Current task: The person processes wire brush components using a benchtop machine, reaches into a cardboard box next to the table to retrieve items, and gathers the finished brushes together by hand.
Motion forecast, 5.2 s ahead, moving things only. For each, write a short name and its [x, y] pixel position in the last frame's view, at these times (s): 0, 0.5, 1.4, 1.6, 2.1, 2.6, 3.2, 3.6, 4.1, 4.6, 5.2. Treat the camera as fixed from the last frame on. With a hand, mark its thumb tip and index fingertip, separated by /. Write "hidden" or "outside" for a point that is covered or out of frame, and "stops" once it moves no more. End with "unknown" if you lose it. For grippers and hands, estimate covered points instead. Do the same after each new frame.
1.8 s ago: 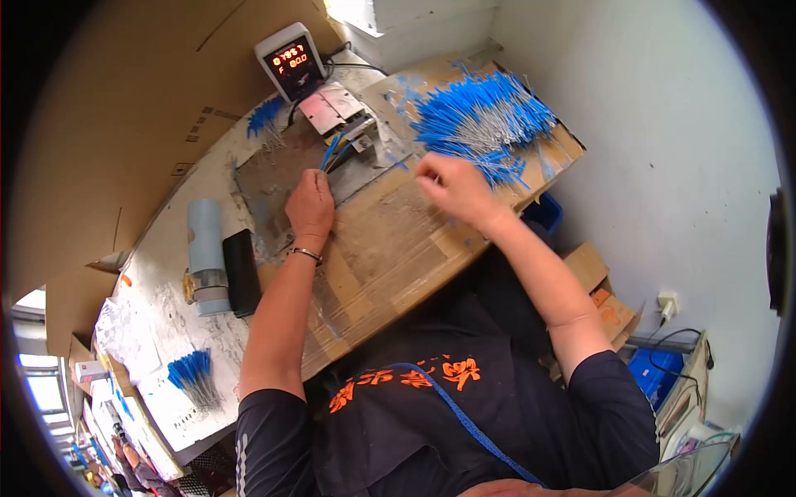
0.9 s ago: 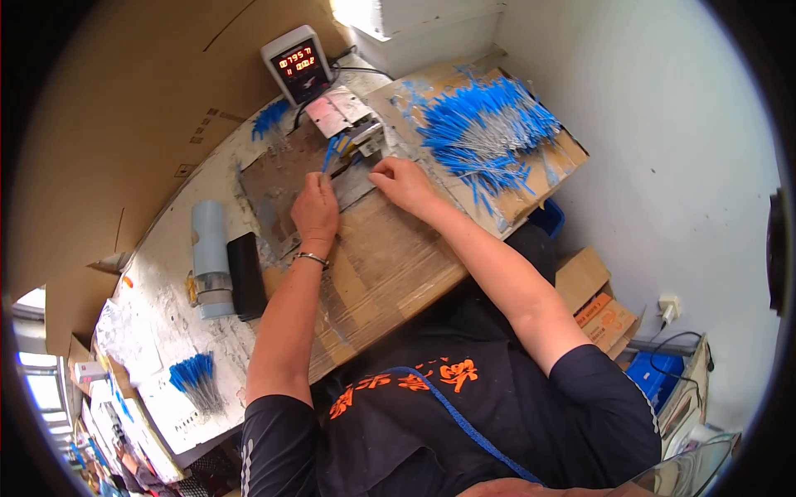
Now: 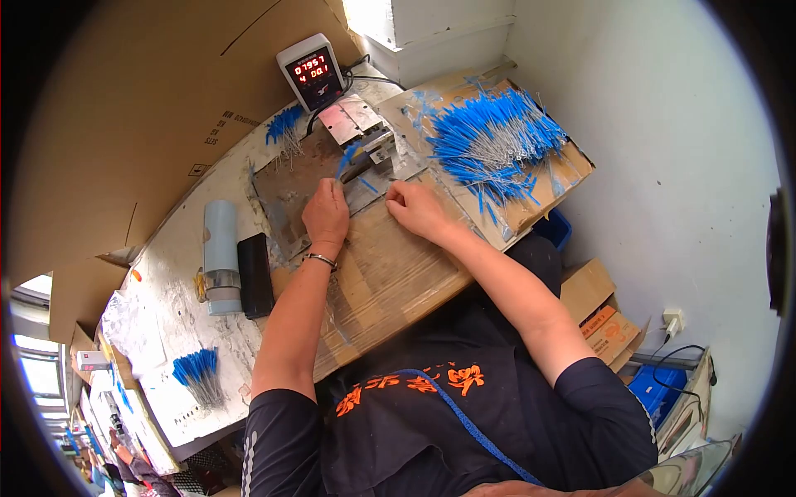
right hand: [390, 202]/[393, 201] [387, 186]/[389, 186] [466, 161]/[466, 156] [468, 158]/[469, 157] [456, 155]/[457, 152] [385, 183]/[387, 181] [386, 182]/[388, 180] [474, 158]/[474, 157] [470, 156]/[469, 153] [466, 153]/[467, 150] [390, 187]/[393, 183]

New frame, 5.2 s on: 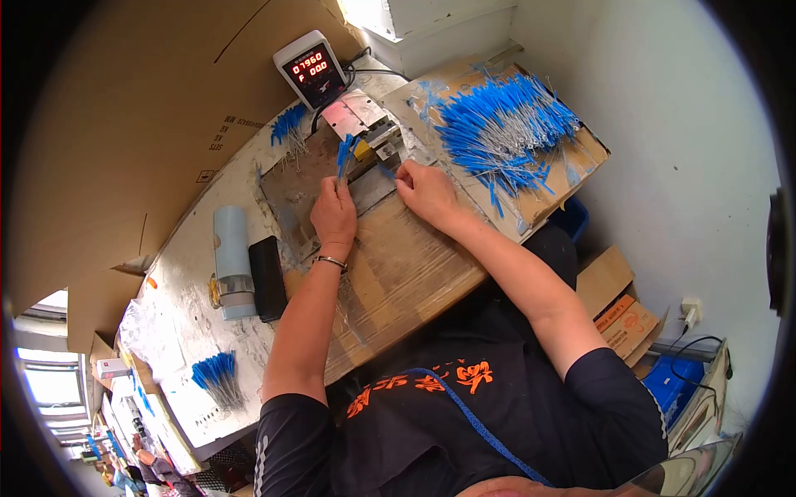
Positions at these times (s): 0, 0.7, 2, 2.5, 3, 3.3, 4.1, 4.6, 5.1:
bundle of blue-tipped wire brushes: [345, 159] [347, 159] [340, 159] [343, 157] [344, 158] [346, 157] [357, 161] [365, 163] [344, 158]
single blue-tipped wire brush: hidden hidden hidden hidden [385, 192] [385, 192] [385, 192] [388, 192] [386, 173]
right hand: [398, 183]/[401, 179] [390, 172]/[393, 171] [477, 141]/[481, 140] [407, 180]/[408, 180] [397, 176]/[397, 177] [395, 174]/[397, 176] [415, 179]/[423, 174] [413, 204]/[413, 199] [399, 182]/[402, 181]

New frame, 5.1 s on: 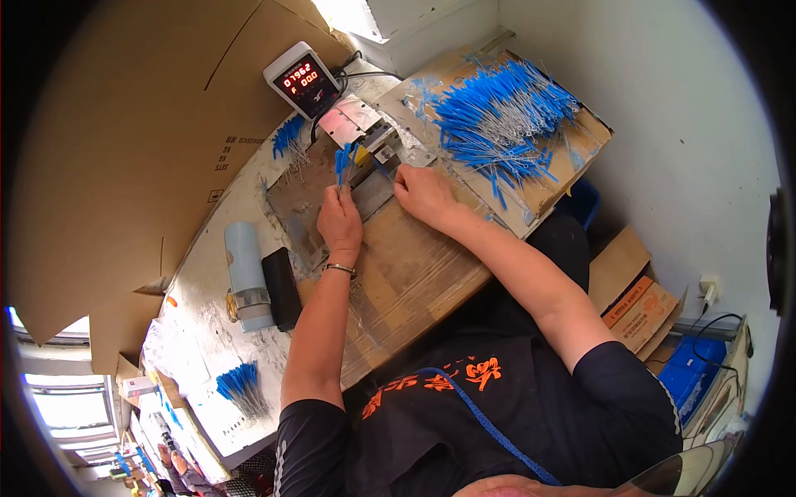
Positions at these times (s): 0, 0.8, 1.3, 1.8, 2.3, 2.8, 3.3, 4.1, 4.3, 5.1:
bundle of blue-tipped wire brushes: [343, 165] [350, 165] [366, 169] [371, 169] [333, 166] [338, 166] [331, 167] [333, 167] [333, 168] [358, 167]
left hand: [345, 186]/[344, 192] [349, 188]/[344, 192] [356, 190]/[349, 193] [361, 193]/[355, 196] [345, 189]/[340, 191] [346, 188]/[343, 189] [342, 189]/[337, 190] [342, 188]/[340, 192] [343, 188]/[340, 192] [355, 190]/[348, 192]
right hand: [400, 183]/[403, 182] [398, 183]/[403, 183] [399, 183]/[403, 183] [454, 167]/[457, 166] [467, 153]/[470, 152] [475, 155]/[478, 152] [470, 149]/[471, 146] [400, 185]/[402, 185] [401, 185]/[402, 185] [434, 157]/[444, 152]

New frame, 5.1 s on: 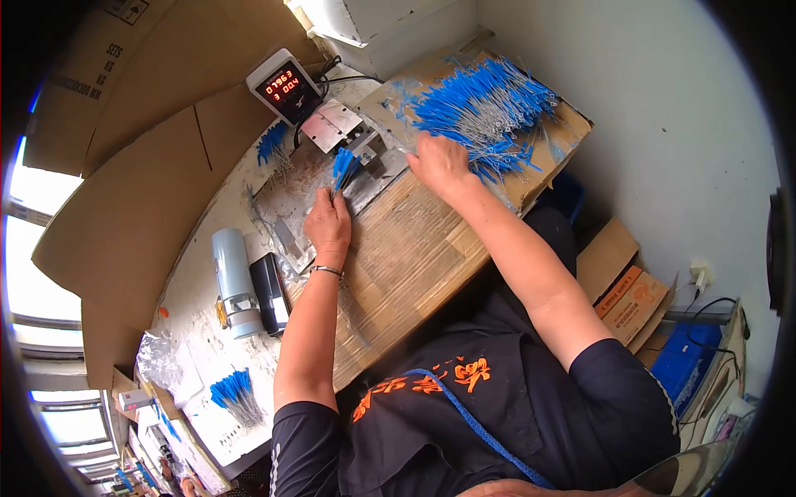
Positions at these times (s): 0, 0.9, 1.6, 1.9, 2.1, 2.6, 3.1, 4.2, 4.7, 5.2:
bundle of blue-tipped wire brushes: [341, 170] [316, 171] [326, 170] [330, 169] [332, 170] [340, 170] [318, 169] [331, 168] [340, 170] [324, 171]
right hand: [414, 157]/[425, 151] [384, 188]/[389, 190] [384, 189]/[388, 189] [449, 147]/[446, 148] [451, 146]/[449, 146] [398, 176]/[400, 173] [377, 183]/[381, 183] [442, 145]/[442, 144] [442, 139]/[439, 138] [410, 153]/[411, 148]

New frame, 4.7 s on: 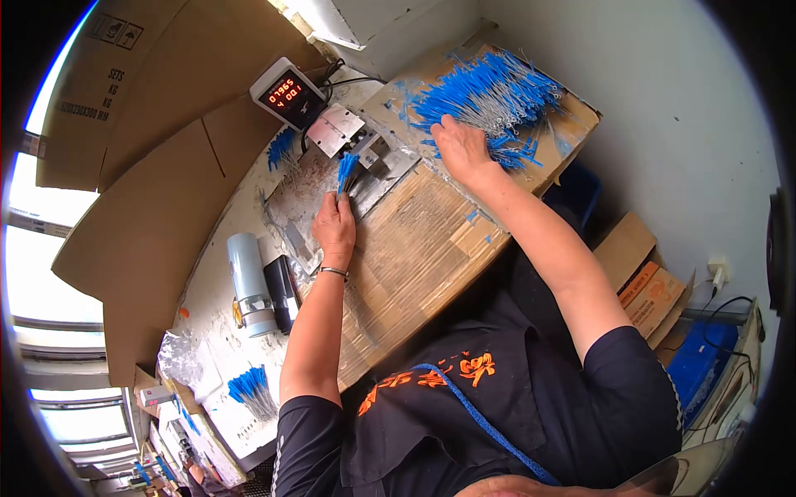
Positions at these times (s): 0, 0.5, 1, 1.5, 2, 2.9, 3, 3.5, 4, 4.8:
bundle of blue-tipped wire brushes: [345, 174] [329, 175] [325, 177] [319, 176] [317, 176] [318, 175] [318, 175] [317, 182] [342, 180] hidden
left hand: [343, 195]/[338, 198] [336, 196]/[338, 207] [333, 197]/[340, 202] [329, 196]/[335, 203] [328, 197]/[334, 203] [328, 200]/[333, 203] [329, 199]/[333, 203] [327, 205]/[325, 208] [343, 203]/[339, 202] [324, 206]/[314, 195]
right hand: [443, 139]/[441, 138] [407, 156]/[408, 151] [433, 149]/[431, 147] [420, 178]/[419, 176] [404, 186]/[408, 186] [397, 192]/[402, 190] [397, 192]/[402, 190] [389, 193]/[397, 189] [290, 250]/[277, 250] [247, 273]/[222, 281]

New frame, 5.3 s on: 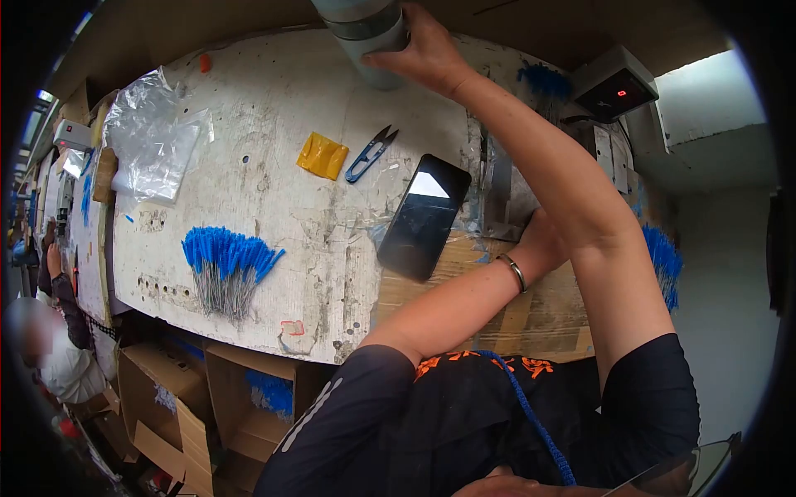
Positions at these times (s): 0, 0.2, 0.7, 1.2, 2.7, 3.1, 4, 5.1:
bundle of blue-tipped wire brushes: hidden hidden hidden hidden [603, 213] [597, 188] [562, 385] [607, 419]
light blue water bottle: [369, 31] [373, 31] [378, 11] [378, 11] [378, 11] [378, 11] [378, 11] hidden
black smartphone: [424, 217] [424, 217] [424, 217] [424, 217] [416, 262] [428, 252] [428, 252] hidden
blue thread snips: [371, 154] [371, 154] [368, 158] [323, 88] [323, 88] [323, 88] [323, 88] hidden
left hand: [590, 225]/[591, 210] [588, 226]/[588, 211] [582, 236]/[585, 214] [587, 232]/[593, 205] [578, 226]/[572, 217] [585, 218]/[580, 212] [547, 405]/[545, 399] [612, 414]/[613, 418]
right hand: [372, 59]/[390, 4] [368, 36]/outside [394, 142]/[378, 131] [383, 119]/[374, 100] [460, 276]/[418, 246] [596, 284]/[614, 248] [561, 406]/[540, 395] [573, 425]/[591, 415]

